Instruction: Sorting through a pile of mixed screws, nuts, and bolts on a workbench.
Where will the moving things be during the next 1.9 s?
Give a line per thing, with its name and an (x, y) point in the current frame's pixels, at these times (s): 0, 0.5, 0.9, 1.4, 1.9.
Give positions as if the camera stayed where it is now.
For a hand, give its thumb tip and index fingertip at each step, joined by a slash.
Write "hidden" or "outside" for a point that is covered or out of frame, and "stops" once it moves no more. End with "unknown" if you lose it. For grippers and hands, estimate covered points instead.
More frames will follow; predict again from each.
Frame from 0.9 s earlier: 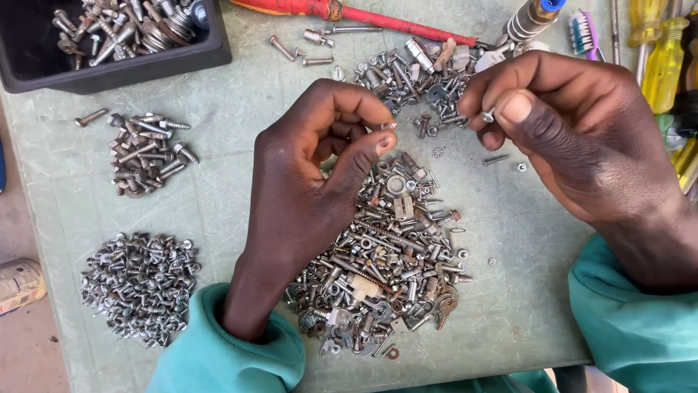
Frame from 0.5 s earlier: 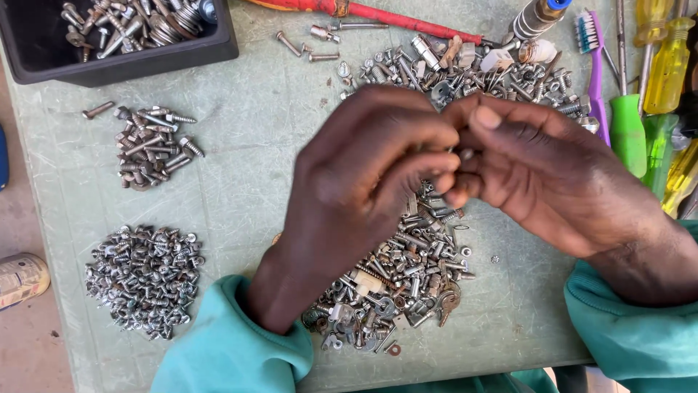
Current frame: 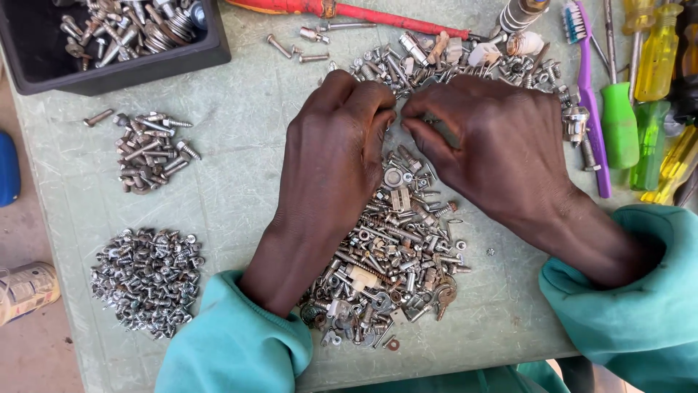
short pointed silver screw: hidden (530, 81) (499, 126) hidden hidden
flat grey metal piece: (432, 88) (432, 88) (432, 88) (432, 88) (420, 113)
left hand: (387, 116)/(388, 107) (394, 123)/(376, 109) (426, 108)/(414, 113) (374, 152)/(412, 109) (349, 128)/(380, 98)
right hand: (412, 122)/(412, 112) (528, 52)/(513, 99) (498, 85)/(452, 124) (493, 124)/(451, 116) (511, 129)/(446, 114)

